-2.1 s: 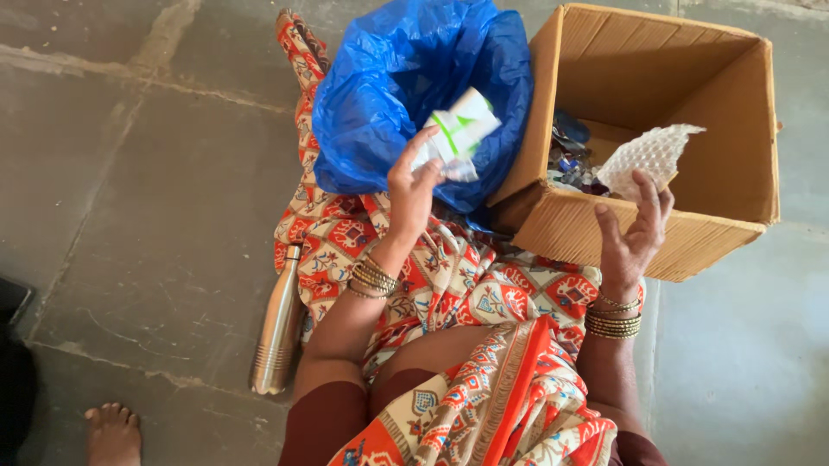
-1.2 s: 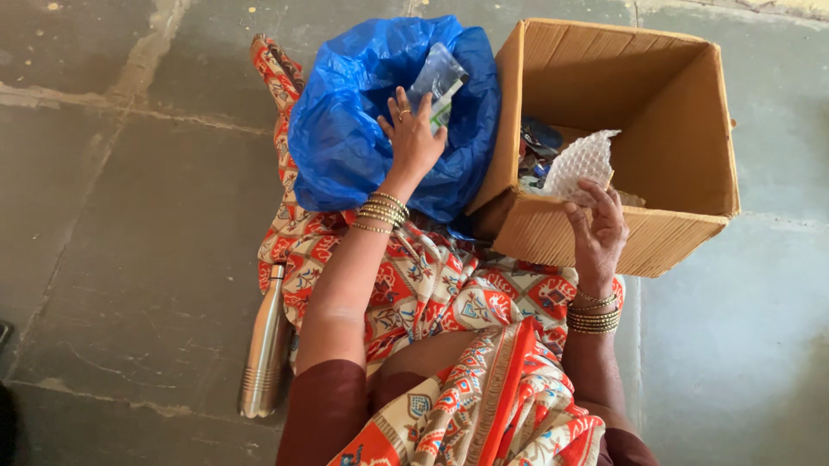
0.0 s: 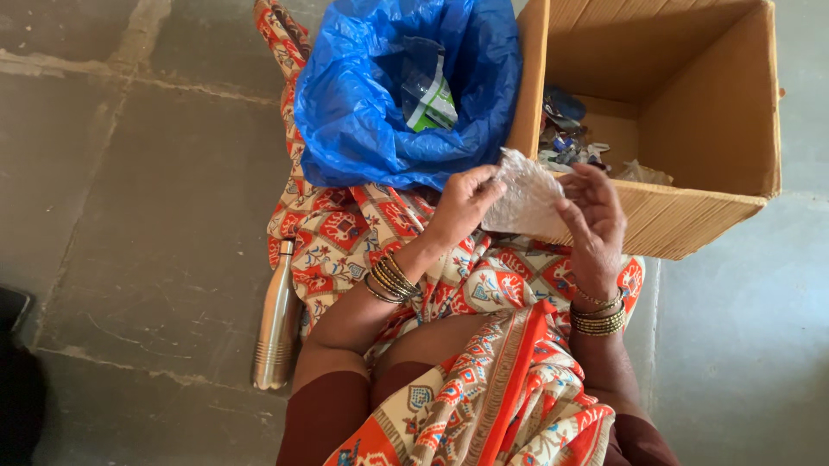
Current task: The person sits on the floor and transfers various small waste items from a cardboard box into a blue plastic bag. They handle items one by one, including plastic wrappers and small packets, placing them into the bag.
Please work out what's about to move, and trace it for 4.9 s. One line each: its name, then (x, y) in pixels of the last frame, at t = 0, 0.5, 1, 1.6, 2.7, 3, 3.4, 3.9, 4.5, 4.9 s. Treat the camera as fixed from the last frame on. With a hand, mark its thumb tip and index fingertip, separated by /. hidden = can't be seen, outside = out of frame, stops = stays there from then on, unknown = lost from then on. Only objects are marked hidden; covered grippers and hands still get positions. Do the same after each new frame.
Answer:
clear bubble wrap piece: (527, 197) (535, 190) (545, 219) (514, 191) (421, 100) stops
left hand: (504, 187)/(509, 177) (521, 206)/(520, 186) (512, 208)/(532, 213) (489, 196)/(500, 191) (550, 204)/(552, 169) (550, 235)/(540, 221) (537, 245)/(533, 224) (536, 245)/(525, 238) stops
right hand: (558, 204)/(574, 172) (547, 206)/(558, 180) (556, 207)/(558, 208) (567, 202)/(569, 187) (626, 193)/(627, 189) (633, 156)/(634, 148) (565, 110)/(566, 108) (560, 147)/(564, 135) (559, 153)/(553, 144) (560, 164)/(564, 150)

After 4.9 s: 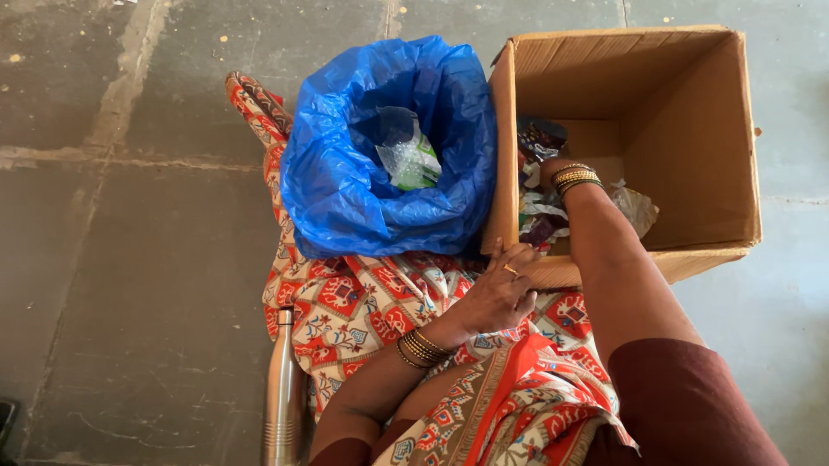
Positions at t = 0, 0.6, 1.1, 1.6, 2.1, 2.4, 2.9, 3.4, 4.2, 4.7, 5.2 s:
ragged bubble wrap with yellowish tip: hidden hidden (627, 121) (637, 180) (622, 168) (652, 176) (629, 182) (570, 201) (484, 198) (435, 170) (413, 165)
red bubble wrap piece: hidden hidden (615, 158) (628, 209) (607, 202) (630, 202) (628, 223) (589, 226) (581, 237) (570, 235) (567, 238)
small blue and white packet: hidden hidden (611, 174) (581, 232) (557, 215) (533, 205) (526, 233) (519, 248) hidden hidden (449, 222)
open cardboard box: (623, 157) (626, 158) (621, 172) (617, 180) stops
left hand: (536, 296)/(523, 294) (535, 295)/(527, 290) (539, 288)/(529, 276) (566, 291)/(544, 247) (543, 198)/(553, 197) (519, 210)/(506, 165) (514, 219)/(515, 207) (529, 239)/(527, 240) (486, 227)/(486, 225) (438, 196)/(437, 193) (447, 211)/(453, 208)
right hand: (546, 196)/(547, 181) (528, 173)/(522, 169) (632, 168)/(633, 159) (612, 230)/(616, 221) (580, 231)/(583, 213) (598, 220)/(616, 195) (621, 223)/(642, 233) (588, 249)/(616, 234) (591, 252)/(612, 226) (576, 249)/(598, 208) (586, 246)/(596, 211)

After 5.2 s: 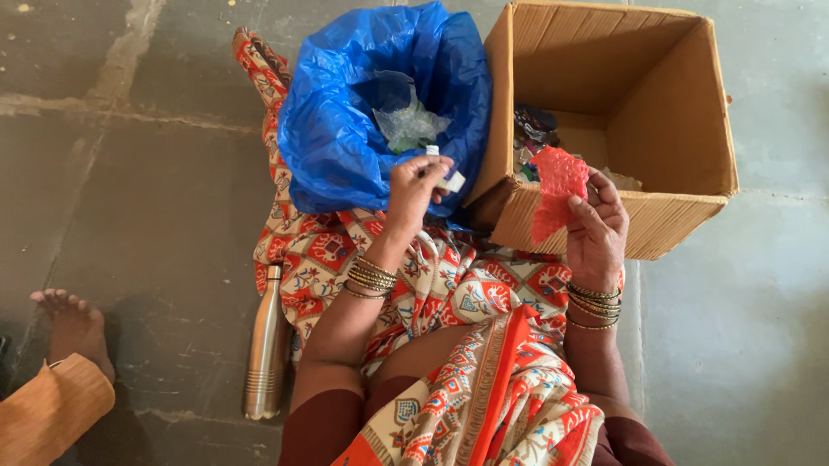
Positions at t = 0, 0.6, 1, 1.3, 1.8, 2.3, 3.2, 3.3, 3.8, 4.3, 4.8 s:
red bubble wrap piece: (558, 189) (519, 200) (522, 226) (521, 232) (514, 221) (526, 204) (539, 191) (538, 171) (396, 121) stops
small blue and white packet: (447, 177) (489, 206) (492, 214) (492, 223) (487, 207) (487, 240) (476, 212) (463, 207) (443, 195) (471, 197) (476, 217)
left hand: (446, 166)/(451, 164) (511, 219)/(506, 210) (506, 219)/(501, 213) (504, 220)/(501, 224) (506, 219)/(501, 207) (505, 215)/(505, 223) (480, 211)/(484, 205) (463, 207)/(468, 194) (433, 207)/(419, 163) (448, 207)/(433, 169) (466, 228)/(467, 232)
right hand: (575, 199)/(587, 168) (536, 207)/(549, 170) (535, 218)/(539, 211) (540, 220)/(535, 212) (549, 203)/(554, 188) (534, 206)/(545, 196) (547, 198)/(570, 186) (547, 180)/(553, 179) (459, 154)/(469, 107) (485, 202)/(481, 199) (502, 199)/(499, 200)

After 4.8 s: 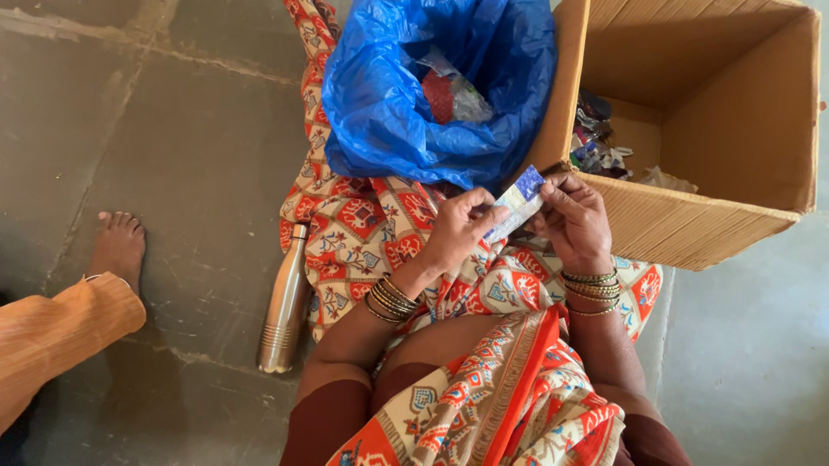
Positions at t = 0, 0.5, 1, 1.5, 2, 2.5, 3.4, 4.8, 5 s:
small blue and white packet: (516, 203) (516, 194) (433, 116) (469, 107) stops
green plastic scrap: hidden hidden hidden hidden (579, 158) (579, 158) (589, 160) (610, 152) (603, 133)
crumpled silver foil wrapper: hidden hidden hidden hidden hidden hidden (621, 164) (634, 150) (636, 149)
open cardboard box: (685, 123) (685, 123) (685, 123) (685, 123) (706, 112) (705, 97) (693, 113) (680, 121) (680, 121)
left hand: (508, 214)/(507, 218) (496, 208)/(504, 186) (435, 122)/(441, 105) (543, 166)/(557, 138) (562, 210)/(569, 199) (561, 208)/(568, 197) (561, 202)/(567, 189) (595, 142)/(598, 136) (582, 123)/(581, 110)
right hand: (550, 187)/(546, 188) (553, 185)/(551, 183) (491, 217)/(485, 219) (514, 258)/(506, 247) (646, 144)/(645, 133) (581, 167)/(595, 144) (611, 152)/(604, 150) (637, 145)/(635, 142) (647, 135)/(638, 138)

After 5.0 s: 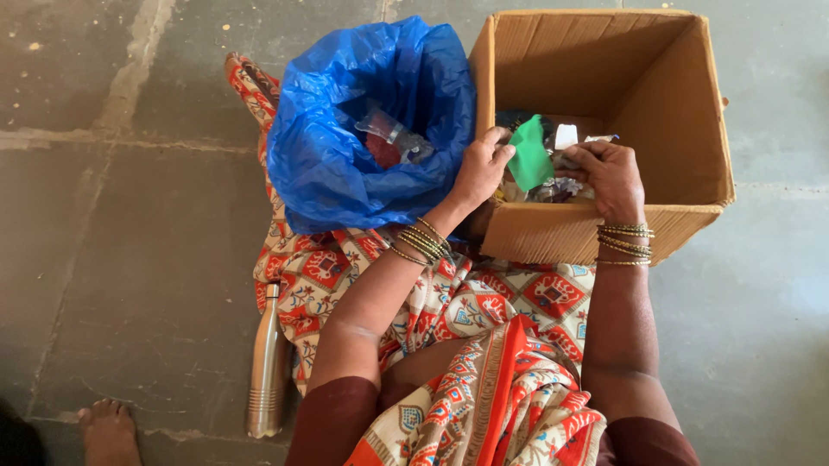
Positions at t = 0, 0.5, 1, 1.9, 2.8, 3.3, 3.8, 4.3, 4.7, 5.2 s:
green plastic scrap: (528, 153) (498, 142) (457, 148) (391, 158) (391, 158) (391, 158) (391, 158) (391, 158) (391, 158) hidden
small white scrap: (566, 136) (561, 144) (550, 137) (528, 154) (452, 130) hidden hidden hidden hidden hidden
crumpled silver foil wrapper: (566, 160) (563, 168) (550, 164) (559, 172) (559, 169) (561, 167) (568, 149) (533, 159) (508, 160) (453, 138)
narrow blue and silver wrapper: (600, 140) (594, 144) (585, 140) (573, 143) (575, 142) (574, 144) (615, 135) (572, 152) (573, 149) (562, 154)
left hand: (514, 145)/(512, 134) (478, 139)/(484, 134) (417, 142)/(396, 114) (524, 151)/(523, 145) (460, 146)/(454, 128) (460, 163)/(460, 147) (488, 186)/(490, 162) (501, 176)/(507, 168) (486, 160)/(490, 153) (430, 135)/(434, 125)
right hand: (573, 147)/(566, 151) (571, 149)/(563, 158) (554, 164)/(554, 157) (550, 179)/(547, 171) (550, 174)/(548, 166) (552, 175)/(549, 171) (579, 158)/(583, 155) (561, 162)/(567, 146) (566, 149)/(558, 141) (555, 154)/(567, 136)

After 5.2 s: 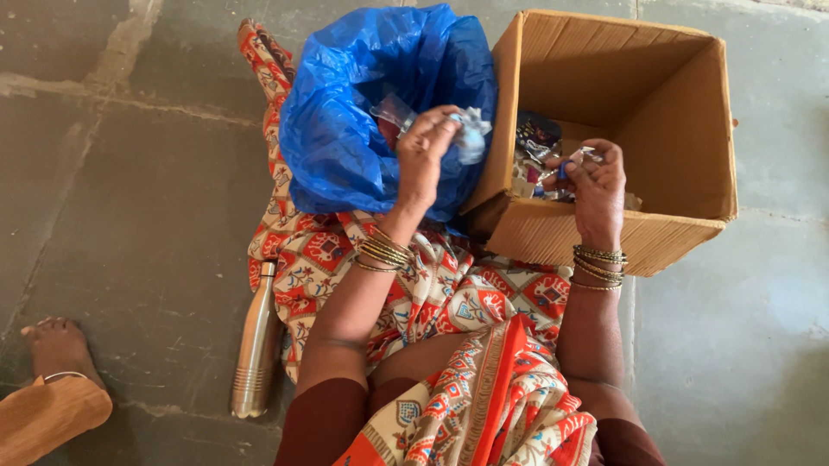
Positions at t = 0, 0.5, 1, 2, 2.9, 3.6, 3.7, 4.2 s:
crumpled silver foil wrapper: (469, 133) (444, 135) (421, 136) stops
narrow blue and silver wrapper: (578, 160) (571, 159) (542, 197) (522, 202) (453, 125) (437, 108) stops
open cardboard box: (611, 141) (611, 141) (611, 141) (611, 141) (611, 141) (621, 135) (622, 134) (636, 126)
left hand: (450, 127)/(454, 118) (454, 149)/(428, 107) (533, 204)/(513, 160) (504, 197)/(509, 187) (441, 138)/(446, 130) (528, 192)/(493, 145) (516, 192)/(495, 142) (513, 212)/(504, 156)
right hand: (570, 159)/(584, 143) (557, 165)/(562, 157) (547, 182)/(551, 179) (540, 205)/(539, 199) (509, 214)/(510, 199) (577, 214)/(577, 208) (577, 217)/(575, 208) (569, 140)/(563, 134)

